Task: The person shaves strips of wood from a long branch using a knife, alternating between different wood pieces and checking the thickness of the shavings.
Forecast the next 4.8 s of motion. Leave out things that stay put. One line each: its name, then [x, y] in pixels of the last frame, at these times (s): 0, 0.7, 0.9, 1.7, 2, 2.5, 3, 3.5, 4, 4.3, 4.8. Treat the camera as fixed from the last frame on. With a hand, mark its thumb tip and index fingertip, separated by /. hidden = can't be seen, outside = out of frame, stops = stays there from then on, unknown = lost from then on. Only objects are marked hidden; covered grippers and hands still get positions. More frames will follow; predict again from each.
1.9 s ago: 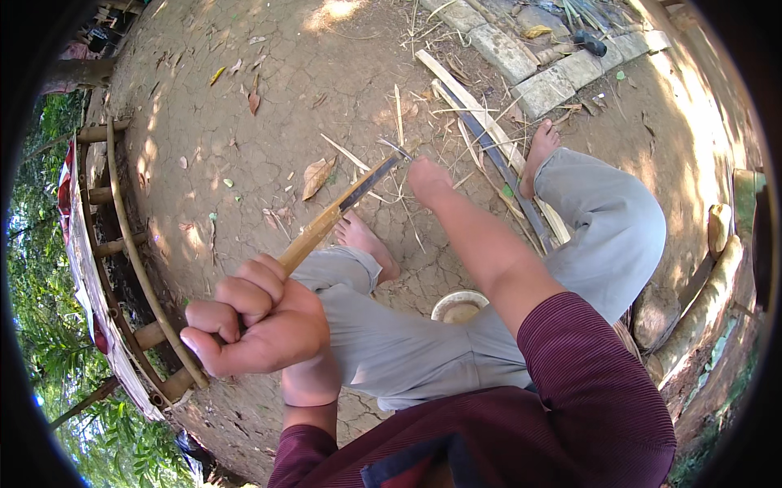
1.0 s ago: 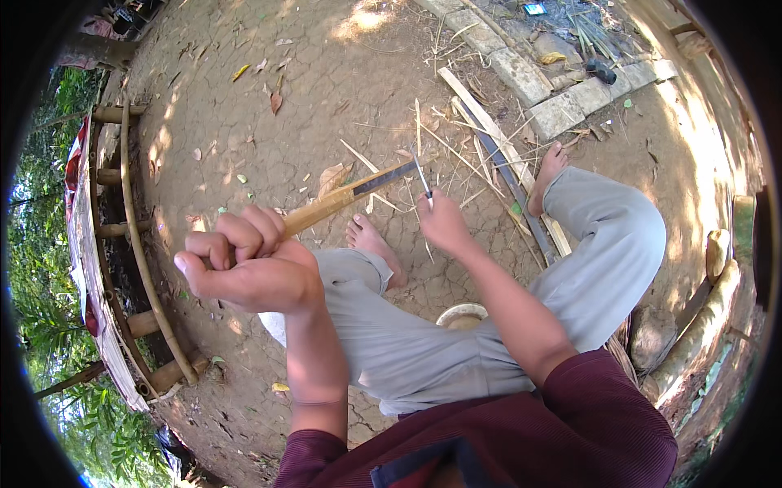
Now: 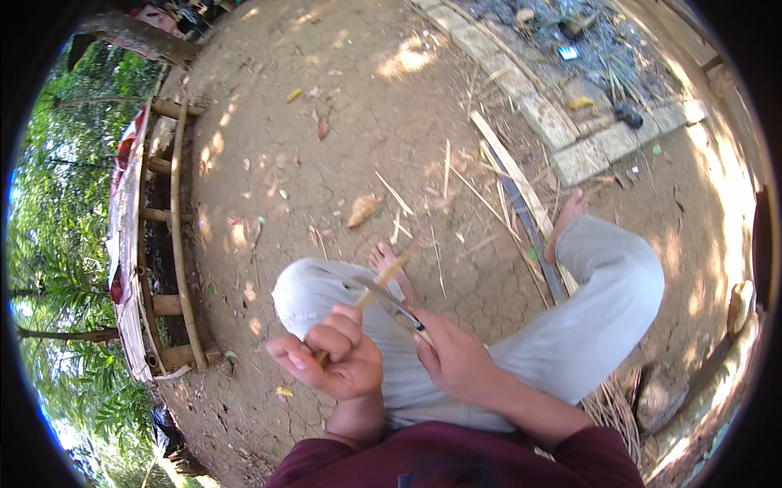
bamboo strip with dark stripe: [391, 271] [408, 320] [413, 304] [414, 305] [414, 302] [417, 299] [419, 300] [436, 305] stops
curved knife: [397, 305] [436, 351] [437, 324] [446, 337] [446, 337] [447, 328] [430, 345] [437, 367] [429, 375] [444, 314] [442, 328]
left hand: [283, 362]/[306, 352] [365, 409]/[373, 393] [378, 401]/[373, 373] [409, 414]/[418, 397] [413, 412]/[419, 397] [421, 404]/[419, 400] [422, 415]/[426, 403] [434, 440]/[431, 431] [388, 454]/[402, 436] [375, 452]/[396, 434] [384, 457]/[400, 438]
right hand: [418, 343]/[416, 313] [441, 373]/[447, 355] [443, 354]/[447, 335] [450, 350]/[463, 345] [451, 349]/[464, 343] [455, 337]/[471, 336] [446, 360]/[455, 360] [453, 367]/[469, 370] [439, 379]/[462, 379] [454, 335]/[475, 343] [456, 334]/[476, 344]

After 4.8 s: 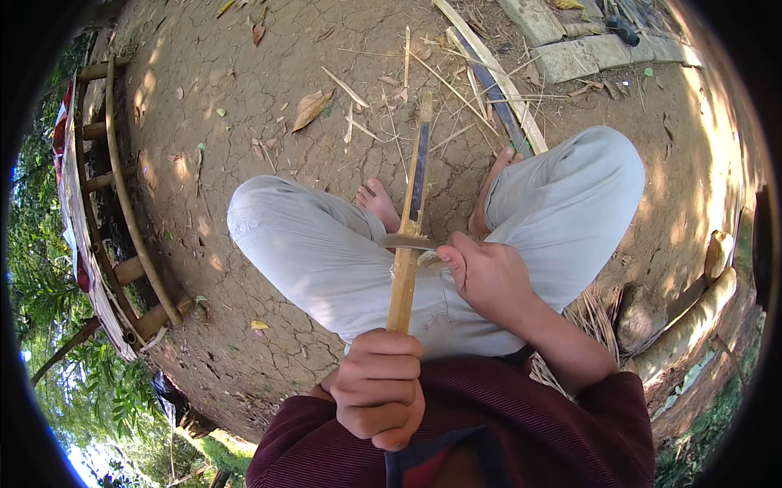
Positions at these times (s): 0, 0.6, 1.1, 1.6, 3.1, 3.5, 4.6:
bamboo strip with dark stripe: [411, 222] [402, 214] [408, 217] [313, 286] hidden hidden outside
curved knife: [420, 243] [422, 270] [452, 194] [405, 151] hidden hidden hidden
left hand: [370, 450]/[386, 405] [402, 412]/[401, 386] [402, 406]/[410, 371] unknown
right hand: [439, 250]/[463, 261] [438, 274]/[448, 274] [427, 232]/[436, 211] [407, 206]/[399, 166] unknown

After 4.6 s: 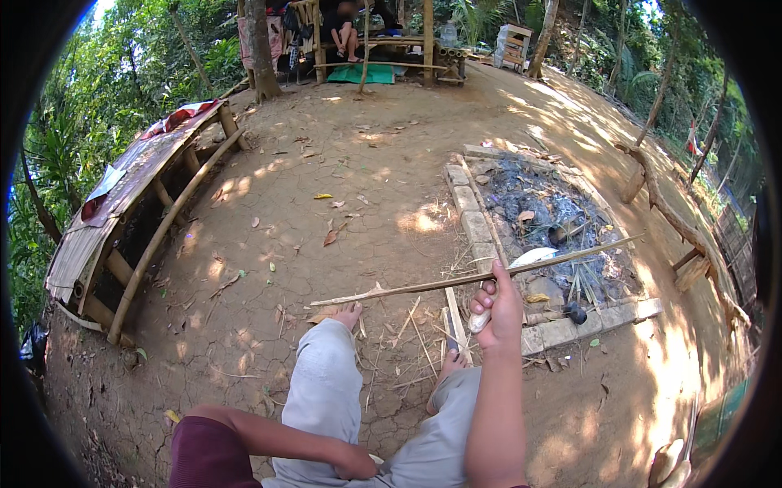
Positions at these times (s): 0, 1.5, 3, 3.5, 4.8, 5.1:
bamboo strip with dark stripe: [486, 276] [425, 222] [422, 247] [423, 238] [437, 272] [452, 290]
curved knife: [520, 262] [488, 214] [414, 262] [415, 260] [486, 223] [529, 220]
left hand: [352, 475]/[363, 472] [424, 227]/[435, 234] [414, 263]/[417, 283] [410, 259]/[416, 278] [426, 284]/[420, 311] [434, 305]/[424, 328]
right hand: [498, 262]/[497, 276] [483, 231]/[465, 237] [411, 267]/[439, 274] [413, 265]/[439, 272] [490, 227]/[502, 252] [528, 224]/[527, 256]

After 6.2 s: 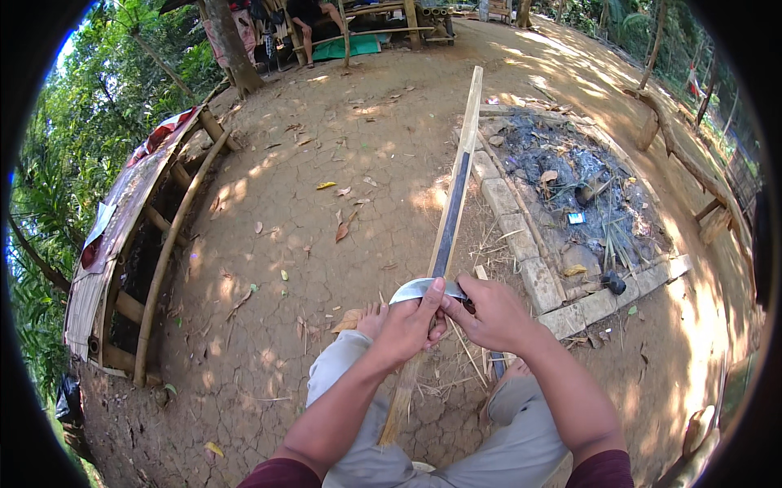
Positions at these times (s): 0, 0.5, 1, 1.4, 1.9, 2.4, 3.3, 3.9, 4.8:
bamboo strip with dark stripe: [442, 254] [452, 254] [456, 269] [450, 279] [447, 277] [444, 273] [433, 273] [434, 274] [414, 269]
curved knife: [437, 288] [459, 264] [459, 270] [453, 282] [443, 292] [444, 281] [437, 281] [439, 282] [430, 273]
left hand: [439, 280]/[446, 309] [439, 288]/[446, 286] [450, 288]/[453, 280] [450, 295]/[460, 303] [453, 314]/[450, 301] [447, 294]/[450, 310] [440, 286]/[443, 312] [441, 285]/[446, 297] [418, 270]/[428, 293]
right hand: [443, 301]/[465, 301] [460, 274]/[485, 285] [459, 282]/[481, 289] [452, 293]/[482, 297] [444, 301]/[478, 301] [445, 292]/[475, 294] [447, 293]/[469, 294] [443, 292]/[467, 297] [451, 296]/[459, 280]

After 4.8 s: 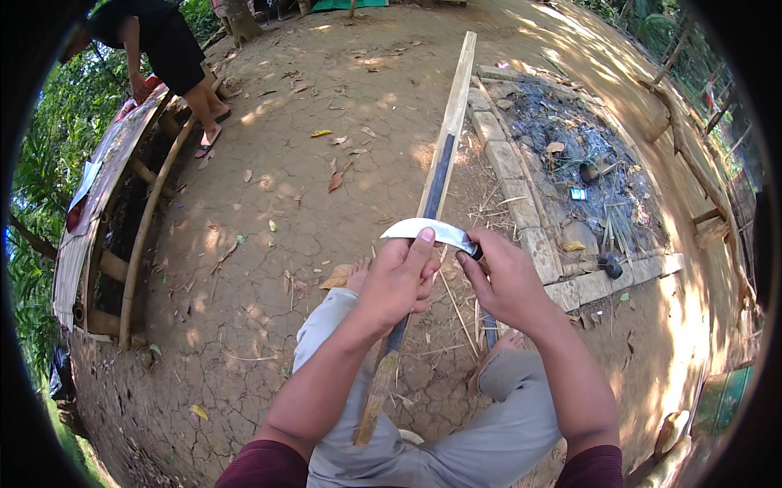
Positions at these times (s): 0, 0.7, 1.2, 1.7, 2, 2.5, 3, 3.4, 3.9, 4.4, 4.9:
bamboo strip with dark stripe: [424, 226] [429, 233] [434, 245] [447, 265] [449, 269] [437, 267] [440, 250] [446, 243] [438, 257] [422, 263] [437, 268]
curved knife: [440, 232] [438, 244] [463, 222] [500, 195] [508, 193] [550, 187] [449, 263] [446, 256] [448, 262] [437, 258] [451, 245]
left hand: [429, 228]/[437, 254] [441, 246]/[436, 269] [450, 240]/[435, 266] [468, 259]/[455, 281] [467, 258]/[458, 283] [437, 253]/[447, 268] [436, 259]/[448, 275] [449, 264]/[452, 285] [448, 275]/[443, 291] [431, 262]/[435, 280] [450, 262]/[452, 283]
right hand: [462, 260]/[472, 243] [449, 259]/[484, 264] [469, 235]/[503, 240] [511, 214]/[528, 237] [514, 205]/[542, 223] [550, 190]/[559, 228] [460, 278]/[488, 289] [457, 269]/[486, 279] [454, 274]/[488, 271] [450, 274]/[476, 284] [455, 255]/[493, 257]

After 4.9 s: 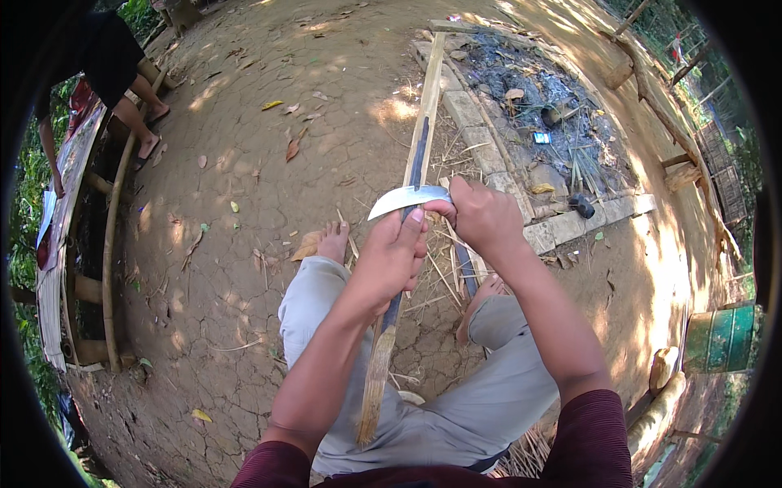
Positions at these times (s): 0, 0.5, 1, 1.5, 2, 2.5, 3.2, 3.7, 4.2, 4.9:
bamboo strip with dark stripe: [408, 220] [396, 225] [389, 208] [406, 231] [397, 198] [393, 205] [404, 200] [387, 195] [498, 132] [484, 138]
curved knife: [419, 195] [483, 146] [388, 218] [548, 127] [407, 205] [421, 206] [418, 152] [408, 196] [506, 150] [491, 151]
left hand: [421, 212]/[425, 233] [408, 204]/[412, 226] [389, 225]/[401, 242] [405, 250]/[414, 272] [390, 218]/[409, 241] [393, 232]/[407, 252] [396, 224]/[418, 244] [382, 224]/[409, 229] [431, 280]/[428, 267] [447, 384]/[451, 378]
right hand: [424, 205]/[464, 203] [502, 155]/[516, 188] [406, 224]/[439, 228] [543, 119]/[546, 145] [414, 215]/[453, 220] [426, 219]/[462, 208] [442, 166]/[466, 199] [418, 215]/[448, 218] [477, 158]/[476, 168] [470, 154]/[464, 167]

